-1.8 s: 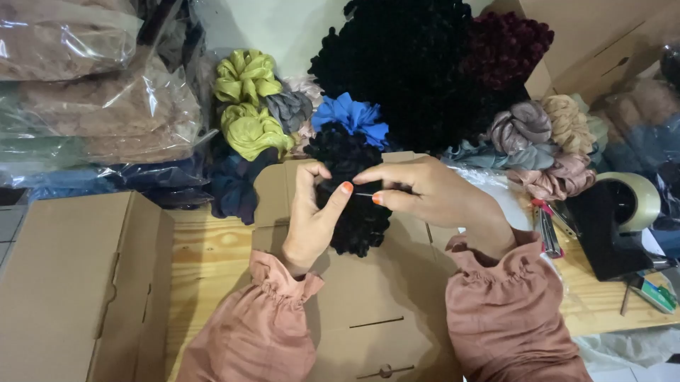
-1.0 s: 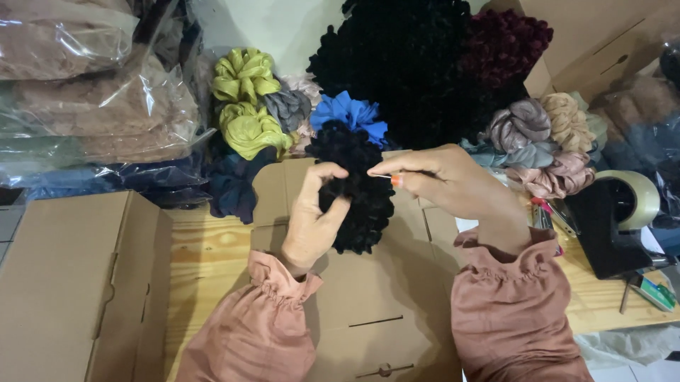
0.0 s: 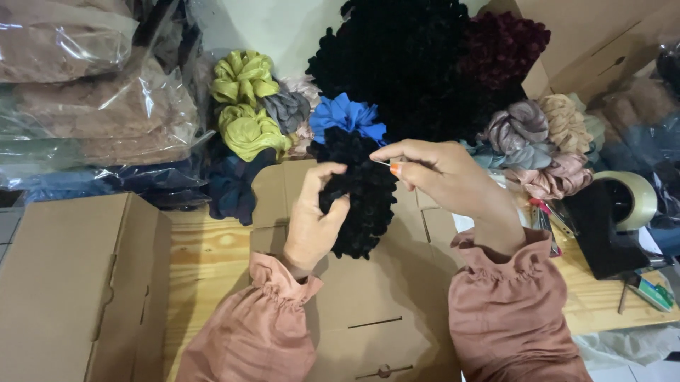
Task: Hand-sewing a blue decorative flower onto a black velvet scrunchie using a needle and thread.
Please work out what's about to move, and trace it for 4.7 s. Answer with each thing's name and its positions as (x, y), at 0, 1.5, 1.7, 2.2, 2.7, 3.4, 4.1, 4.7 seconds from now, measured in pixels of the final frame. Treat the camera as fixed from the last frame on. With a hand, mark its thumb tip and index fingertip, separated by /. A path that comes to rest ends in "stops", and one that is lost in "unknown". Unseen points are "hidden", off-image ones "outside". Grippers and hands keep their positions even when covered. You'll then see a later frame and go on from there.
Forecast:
black velvet scrunchie: (355, 192) (348, 188) (346, 187) (347, 195) (345, 183) (345, 187) stops
small metal needle tool: (382, 162) (369, 170) (372, 163) (359, 195) (368, 177) (373, 167) (377, 170) (362, 189)
left hand: (342, 195)/(340, 167) (332, 197)/(317, 176) (330, 196)/(314, 174) (325, 179)/(312, 142) (338, 194)/(323, 168) (336, 192)/(321, 161) (351, 187)/(336, 189) (344, 188)/(323, 179)
right hand: (405, 167)/(375, 155) (383, 172)/(362, 162) (393, 169)/(363, 159) (374, 189)/(347, 175) (387, 176)/(358, 169) (393, 171)/(365, 162) (396, 172)/(367, 160) (382, 189)/(352, 177)

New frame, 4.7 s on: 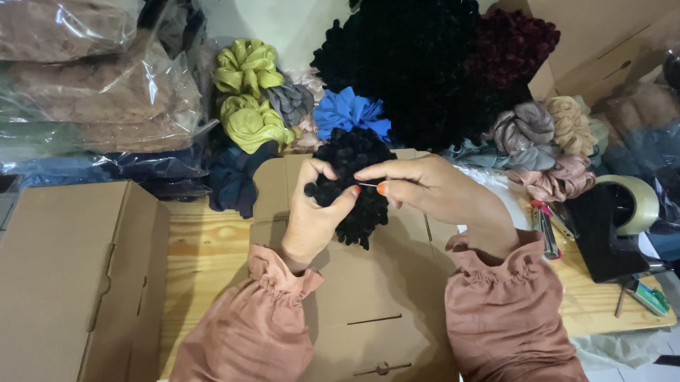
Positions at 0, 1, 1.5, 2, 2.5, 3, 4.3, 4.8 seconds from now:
small metal needle tool: (368, 185) (380, 170) (383, 178) (388, 161) (376, 179) (373, 186) (384, 170) (383, 177)
left hand: (348, 184)/(327, 173) (360, 200)/(348, 188) (361, 194)/(342, 194) (357, 202)/(344, 198) (314, 161)/(328, 146) (333, 183)/(310, 161) (359, 192)/(338, 173) (357, 198)/(355, 189)
right hand: (388, 185)/(358, 173) (395, 169)/(368, 156) (400, 182)/(378, 168) (407, 163)/(380, 153) (391, 178)/(363, 165) (392, 190)/(365, 177) (405, 172)/(375, 164) (403, 175)/(373, 170)

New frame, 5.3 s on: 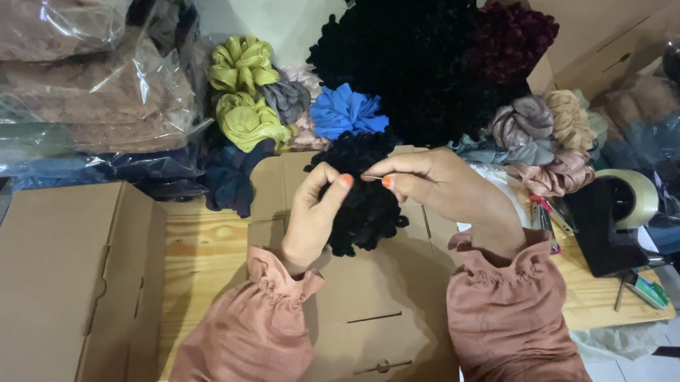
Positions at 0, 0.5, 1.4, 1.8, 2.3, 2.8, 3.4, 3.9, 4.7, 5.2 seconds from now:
black velvet scrunchie: (360, 191) (363, 192) (355, 185) (360, 182) (360, 178) (349, 179) (350, 180) (355, 178) (356, 181) (350, 175)
small metal needle tool: (374, 177) (383, 167) (386, 173) (384, 171) (385, 167) (387, 167) (389, 168) (383, 168) (379, 165) (388, 160)
left hand: (343, 177)/(338, 191) (345, 190)/(335, 178) (356, 185)/(345, 168) (360, 197)/(351, 189) (364, 198)/(353, 191) (327, 184)/(321, 174) (353, 175)/(322, 144) (347, 195)/(342, 178) (350, 184)/(337, 183) (324, 186)/(320, 155)
right hand: (390, 175)/(364, 171) (404, 167)/(375, 160) (410, 175)/(378, 164) (404, 171)/(378, 162) (403, 167)/(376, 163) (407, 167)/(379, 159) (404, 171)/(378, 162) (403, 170)/(376, 161) (396, 163)/(369, 155) (405, 163)/(381, 154)

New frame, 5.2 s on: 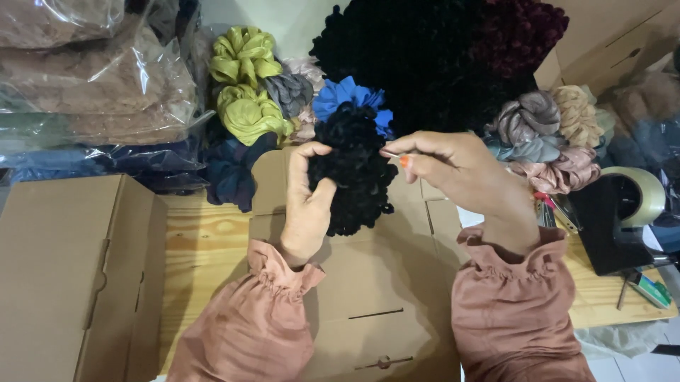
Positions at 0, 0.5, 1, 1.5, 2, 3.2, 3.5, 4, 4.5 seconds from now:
small metal needle tool: (392, 155) (382, 164) (392, 156) (383, 164) (384, 165) (379, 175) (377, 184) (376, 172) (370, 185)
left hand: (326, 180)/(322, 150) (329, 179)/(330, 144) (333, 180)/(342, 175) (350, 185)/(356, 186) (357, 182)/(339, 180) (355, 180)/(341, 152) (356, 183)/(343, 153) (339, 184)/(333, 154) (344, 177)/(331, 165)
right hand: (410, 158)/(385, 149) (396, 165)/(371, 158) (411, 158)/(383, 147) (400, 166)/(372, 156) (402, 167)/(374, 162) (390, 176)/(384, 184) (389, 182)/(384, 190) (391, 174)/(373, 161) (385, 183)/(359, 165)

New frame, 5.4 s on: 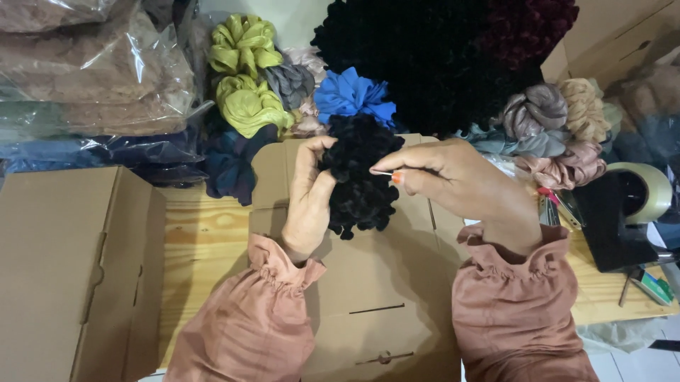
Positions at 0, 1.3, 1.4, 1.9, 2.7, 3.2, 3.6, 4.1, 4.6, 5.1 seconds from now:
small metal needle tool: (384, 173) (379, 162) (380, 159) (380, 160) (379, 169) (377, 171) (375, 173) stops
left hand: (333, 166)/(332, 143) (348, 164)/(339, 157) (348, 165)/(340, 157) (352, 166)/(342, 158) (353, 169)/(344, 161) (353, 168)/(344, 161) (355, 170)/(347, 160) (359, 170)/(348, 158) (359, 172)/(348, 156) (338, 177)/(331, 153)
right hand: (400, 171)/(370, 162) (399, 162)/(368, 148) (400, 161)/(369, 146) (401, 161)/(372, 149) (396, 168)/(366, 154) (392, 170)/(364, 154) (390, 170)/(362, 158) (385, 174)/(358, 159) (388, 172)/(364, 159) (389, 175)/(361, 164)

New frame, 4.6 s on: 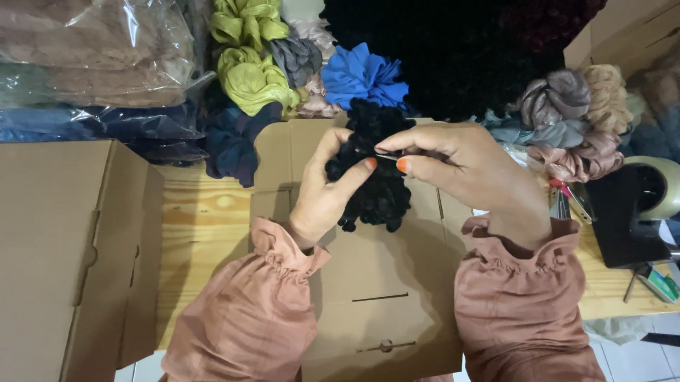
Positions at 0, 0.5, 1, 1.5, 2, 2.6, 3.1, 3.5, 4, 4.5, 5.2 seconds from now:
black velvet scrunchie: (371, 168) (368, 160) (370, 161) (364, 156) (362, 152) (371, 151) (360, 143) (366, 129) (381, 77) (381, 81) (383, 108)
small metal needle tool: (388, 156) (386, 162) (386, 153) (390, 152) (393, 149) (390, 150) (405, 138) (409, 122) (418, 53) (419, 75) (439, 118)
left hand: (370, 155)/(360, 139) (347, 160)/(341, 135) (354, 166)/(347, 137) (341, 161)/(327, 119) (325, 140)/(330, 134) (374, 165)/(362, 153) (334, 138)/(316, 133) (358, 123)/(326, 107) (360, 70)/(343, 44) (358, 80)/(341, 50) (372, 102)/(348, 79)
right hand: (404, 156)/(378, 142) (404, 160)/(374, 147) (408, 151)/(380, 144) (407, 154)/(378, 141) (413, 152)/(383, 136) (411, 147)/(380, 139) (426, 143)/(389, 129) (431, 126)/(400, 111) (442, 58)/(404, 42) (440, 82)/(410, 70) (458, 127)/(428, 98)

